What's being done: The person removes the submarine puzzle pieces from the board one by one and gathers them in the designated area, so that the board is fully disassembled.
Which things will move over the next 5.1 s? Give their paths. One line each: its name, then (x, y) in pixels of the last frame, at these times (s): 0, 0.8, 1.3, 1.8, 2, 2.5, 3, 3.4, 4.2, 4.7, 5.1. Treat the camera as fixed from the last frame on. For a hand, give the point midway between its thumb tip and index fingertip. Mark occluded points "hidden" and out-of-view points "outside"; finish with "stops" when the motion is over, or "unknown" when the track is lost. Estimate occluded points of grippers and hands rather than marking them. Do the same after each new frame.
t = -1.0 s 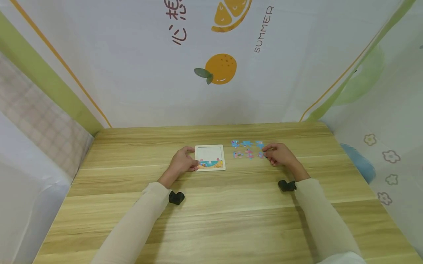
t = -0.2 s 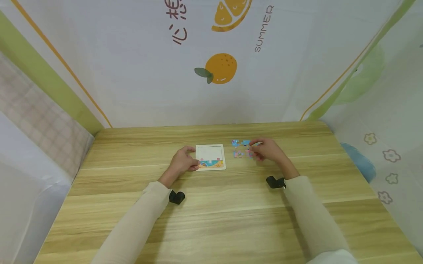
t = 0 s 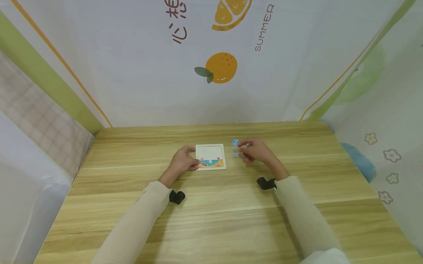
blue and orange corner puzzle piece: (202, 164) (202, 164) (203, 163) (204, 162) (203, 161) (216, 156) (234, 161) (238, 164) (239, 164) hidden hidden
right hand: (235, 149) (203, 161) (200, 165) (201, 164) (201, 165) (214, 159) (232, 160) (237, 164) (238, 165) (228, 160) (215, 160)

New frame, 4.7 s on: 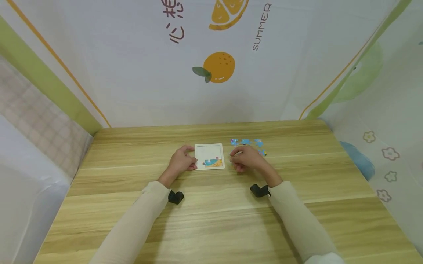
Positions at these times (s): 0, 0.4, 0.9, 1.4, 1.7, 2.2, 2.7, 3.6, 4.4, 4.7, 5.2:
mostly blue edge puzzle piece: (209, 163) (209, 163) (208, 162) (210, 162) (210, 160) (231, 156) (246, 161) (251, 163) hidden hidden (254, 163)
right hand: (227, 159) (214, 160) (207, 163) (209, 163) (212, 162) (231, 155) (246, 158) (250, 162) (237, 156) (223, 158) (215, 163)

